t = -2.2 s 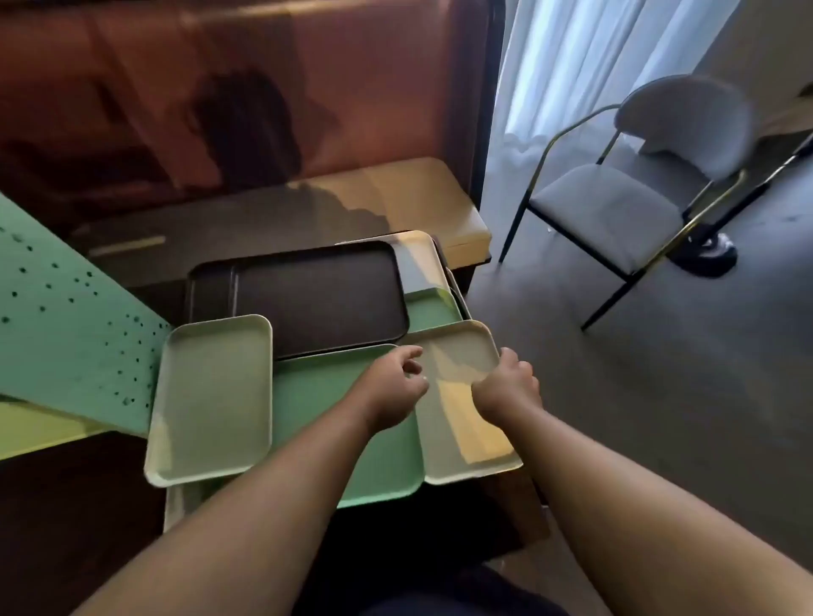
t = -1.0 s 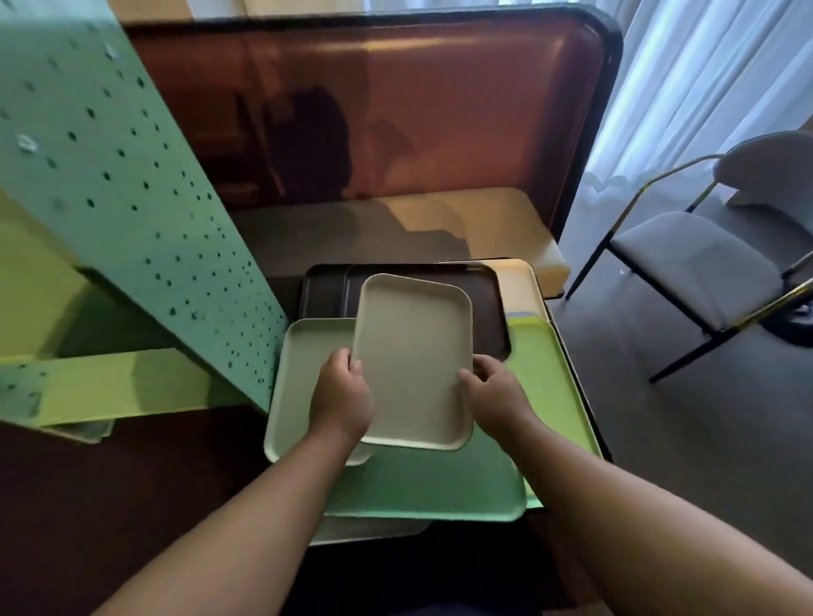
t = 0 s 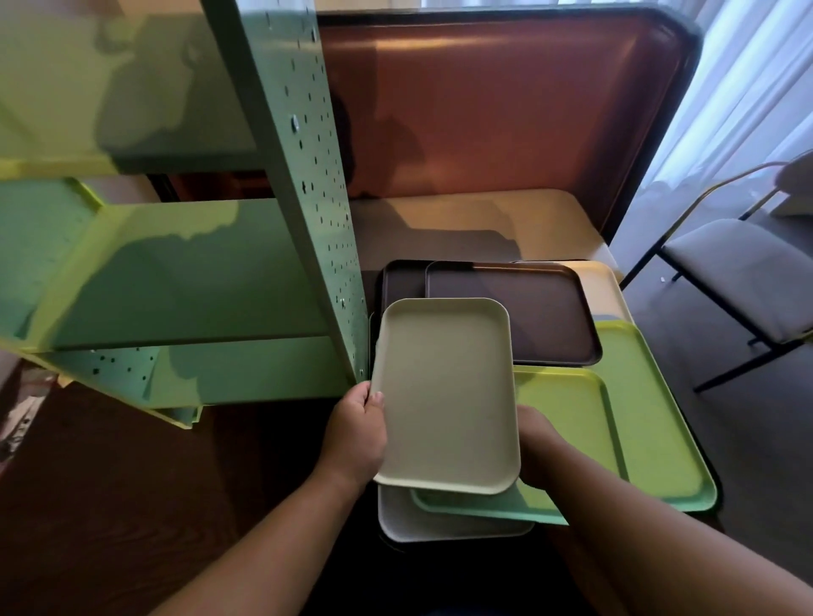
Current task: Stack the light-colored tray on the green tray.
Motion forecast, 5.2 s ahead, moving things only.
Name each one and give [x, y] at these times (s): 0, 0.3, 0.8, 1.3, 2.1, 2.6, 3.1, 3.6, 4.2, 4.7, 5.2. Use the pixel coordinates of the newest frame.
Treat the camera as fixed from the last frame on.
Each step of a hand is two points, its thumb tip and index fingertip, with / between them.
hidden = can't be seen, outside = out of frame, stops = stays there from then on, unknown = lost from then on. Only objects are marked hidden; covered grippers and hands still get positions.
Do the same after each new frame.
small beige tray: [446, 394] [465, 374] [524, 371] [545, 399] [514, 435] [517, 367] [509, 299] [506, 304] [513, 304] [563, 316] [586, 368]
small pale green tray: [445, 383] [463, 383] hidden hidden hidden hidden hidden hidden hidden hidden hidden
green tray: [527, 445] [527, 445] [527, 445] [527, 445] [515, 446] [520, 378] [509, 307] [508, 311] [522, 313] [569, 330] [589, 381]
left hand: [375, 389]/[395, 391] [396, 370]/[415, 360] [461, 379]/[457, 360] [464, 416]/[451, 389] [436, 439]/[399, 415] [434, 370]/[409, 356] [446, 300]/[425, 299] [451, 304]/[430, 306] [444, 312]/[431, 293] [493, 312]/[448, 303] [551, 391]/[543, 357]
right hand: [486, 427]/[475, 427] [530, 424]/[520, 417] [588, 396]/[556, 398] [618, 379]/[607, 369] [586, 422]/[611, 395] [594, 361]/[597, 342] [570, 285]/[572, 287] [570, 284]/[578, 278] [605, 260]/[594, 284] [670, 327]/[650, 336] [685, 398]/[668, 392]

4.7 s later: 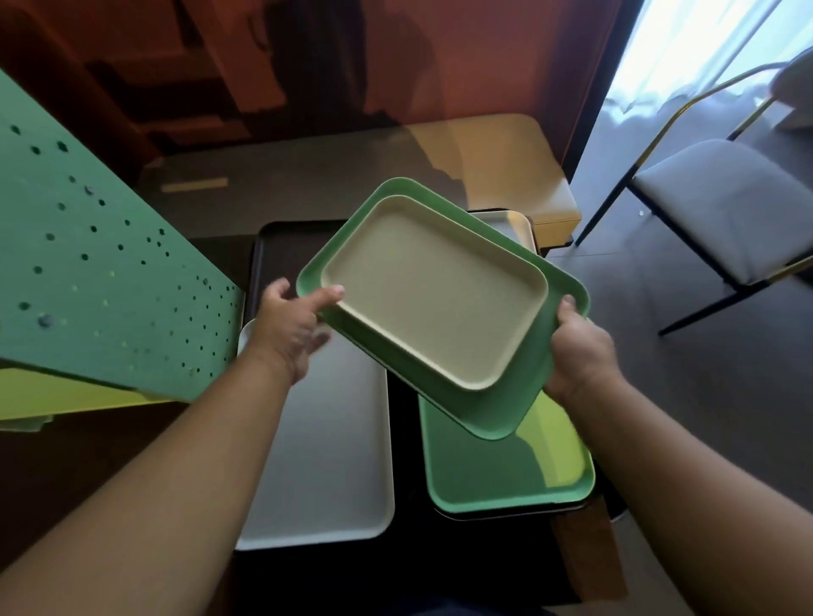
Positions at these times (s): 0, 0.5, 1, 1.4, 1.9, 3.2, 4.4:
small beige tray: [434, 291] [458, 352] [478, 387] [484, 383] [491, 380] [471, 298] [367, 372]
green tray: [445, 306] [471, 368] [490, 392] [494, 389] [501, 387] [474, 288] [354, 368]
green tray: [506, 438] [506, 438] [505, 461] [504, 481] [503, 505] [488, 378] hidden
left hand: [342, 293]/[303, 281] [408, 384]/[408, 342] [434, 410]/[424, 369] [442, 397]/[432, 363] [446, 388]/[443, 356] [428, 295]/[426, 281] [306, 368]/[299, 360]
right hand: [560, 299]/[541, 309] [568, 384]/[556, 374] [570, 404]/[581, 431] [572, 416]/[565, 418] [577, 416]/[560, 416] [527, 293]/[547, 286] [426, 393]/[441, 350]

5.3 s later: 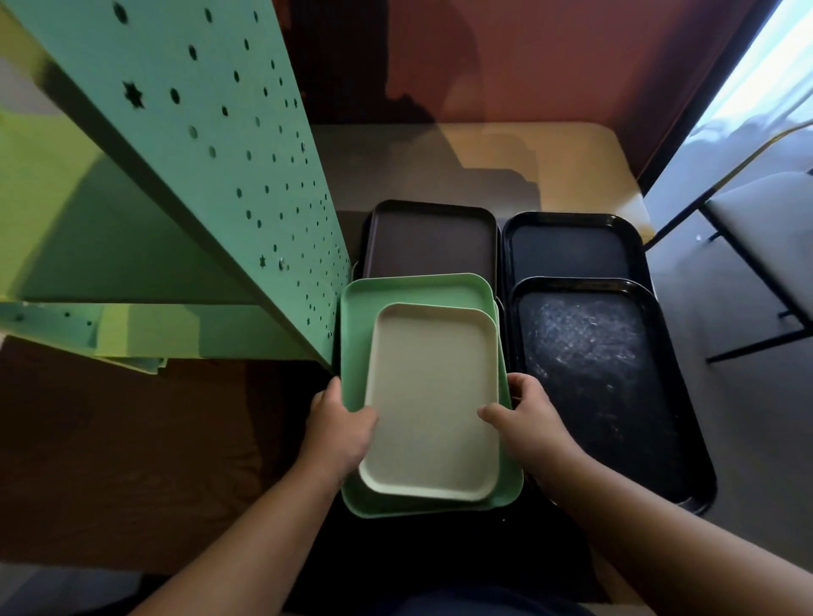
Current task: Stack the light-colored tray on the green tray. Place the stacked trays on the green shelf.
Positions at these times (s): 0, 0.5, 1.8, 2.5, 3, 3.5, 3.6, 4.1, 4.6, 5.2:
small beige tray: [432, 400] [441, 398] [459, 276] [620, 297] [679, 347] [687, 356] [690, 348] outside hidden hidden
green tray: [427, 394] [436, 396] [450, 268] [605, 263] [675, 301] [701, 307] [704, 297] outside hidden hidden
dark brown tray: hidden hidden hidden hidden [654, 263] [680, 265] [689, 239] [793, 73] hidden hidden
green tray: hidden hidden hidden hidden [656, 251] [681, 256] [691, 231] [783, 77] hidden hidden
white tray: hidden hidden hidden hidden [679, 240] [700, 247] [709, 224] [800, 63] hidden hidden
white tray: hidden hidden hidden hidden [673, 231] [694, 239] [702, 217] [776, 73] hidden hidden
dark brown tray: [432, 243] [432, 243] hidden hidden [673, 222] [695, 230] [702, 210] [755, 75] hidden hidden
left hand: [376, 407]/[336, 371] [390, 396]/[344, 371] [432, 248]/[378, 259] [554, 308]/[521, 269] [594, 348]/[573, 296] [614, 345]/[594, 272] [610, 336]/[594, 262] outside/[688, 62] unknown
right hand: [478, 406]/[501, 375] [493, 395]/[505, 373] [489, 278]/[501, 275] [666, 267]/[656, 251] [717, 344]/[744, 306] [707, 356]/[738, 311] [713, 342]/[746, 296] outside unknown

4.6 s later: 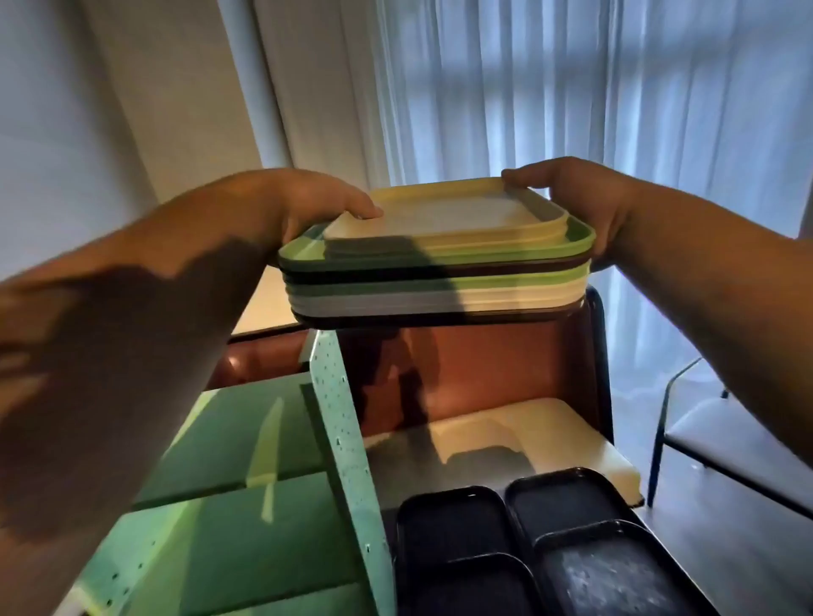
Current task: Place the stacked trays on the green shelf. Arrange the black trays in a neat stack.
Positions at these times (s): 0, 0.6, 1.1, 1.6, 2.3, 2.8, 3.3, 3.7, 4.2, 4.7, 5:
small beige tray: [446, 213] [95, 278] [127, 348] [165, 383] [176, 392] [176, 392] hidden hidden hidden hidden hidden
green tray: [438, 246] [85, 315] [118, 382] [155, 410] [175, 404] [175, 404] hidden hidden hidden hidden hidden
dark brown tray: [438, 271] [153, 329] [180, 393] [206, 421] [229, 469] hidden hidden hidden hidden hidden hidden
green tray: [438, 283] [154, 343] [180, 405] [206, 431] [229, 477] hidden hidden hidden hidden hidden hidden
white tray: [438, 296] [156, 355] [180, 415] [205, 442] [227, 484] hidden hidden hidden hidden hidden hidden
white tray: [438, 307] [157, 366] [180, 424] [205, 452] [227, 492] hidden hidden hidden hidden hidden hidden
dark brown tray: [438, 319] [157, 377] [179, 433] [204, 463] [226, 500] hidden hidden hidden hidden hidden hidden
scuffed black tray: [619, 578] [619, 578] [619, 578] [619, 578] [619, 578] [619, 578] outside outside [597, 567] [597, 565] [605, 561]
left hand: [385, 225]/[376, 254] [133, 277]/[127, 303] [140, 332]/[135, 350] [164, 370]/[154, 384] [214, 306]/[223, 268] [456, 244]/[445, 203] outside/[575, 608] outside/[559, 615] outside/[539, 580] [580, 613]/[543, 582] [557, 600]/[528, 584]
right hand: [505, 182]/[501, 216] [239, 250]/[273, 257] [228, 310]/[248, 310] [247, 346]/[262, 343] [267, 290]/[273, 288] [471, 248]/[452, 235] [664, 568]/[659, 551] outside [660, 541]/[656, 547] [648, 547]/[666, 568] [659, 535]/[658, 548]

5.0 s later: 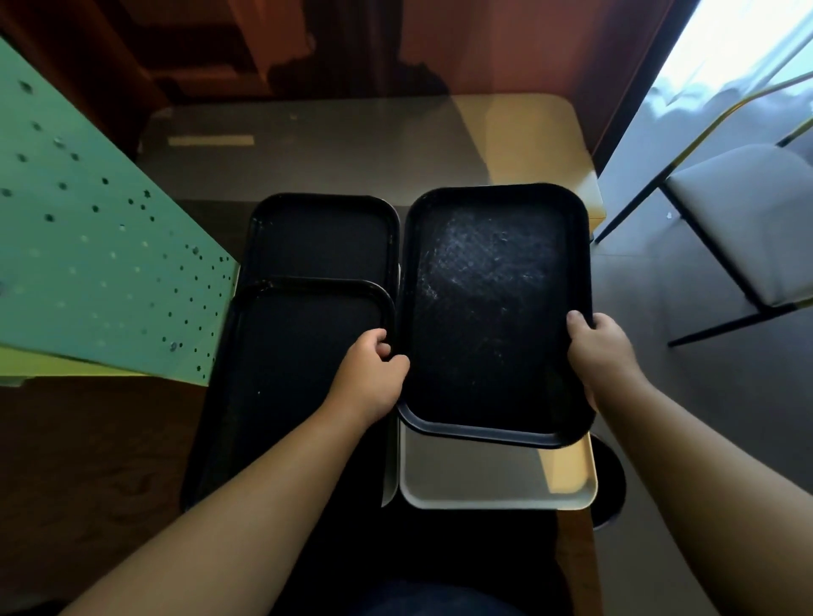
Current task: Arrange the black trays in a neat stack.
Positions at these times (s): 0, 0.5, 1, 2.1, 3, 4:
scuffed black tray: [497, 312] [353, 391] [306, 413] [333, 305] [333, 299] [406, 184]
left hand: [403, 354]/[383, 327] [241, 398]/[226, 381] [204, 439]/[198, 414] [274, 350]/[226, 313] [275, 348]/[235, 318] [189, 219]/[125, 159]
right hand: [573, 310]/[563, 320] [431, 388]/[423, 396] [367, 443]/[368, 427] [398, 323]/[390, 326] [376, 314]/[388, 313] [527, 205]/[487, 217]

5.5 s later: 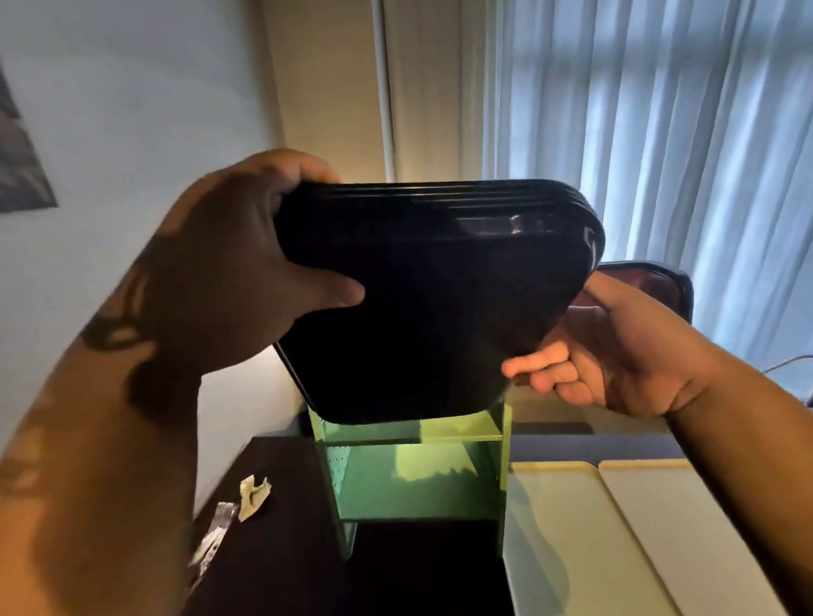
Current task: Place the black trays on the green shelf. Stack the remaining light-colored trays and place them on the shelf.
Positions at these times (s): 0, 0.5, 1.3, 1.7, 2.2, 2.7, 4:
scuffed black tray: [432, 292] [432, 389] [418, 399] [420, 388] [445, 400] stops
large cream tray: [686, 540] [686, 540] [686, 540] [686, 540] [686, 540] [720, 556] [574, 565]
left hand: [359, 295]/[352, 200] [376, 401]/[352, 382] [402, 466]/[371, 459] [458, 449]/[455, 424] [657, 553]/[634, 526] [736, 597]/[685, 578] [534, 608]/[518, 593]
right hand: [551, 266]/[497, 335] [519, 383]/[480, 385] [489, 414]/[483, 462] [505, 415]/[497, 455] [681, 518]/[701, 523] [797, 558]/outside [664, 590]/[657, 574]

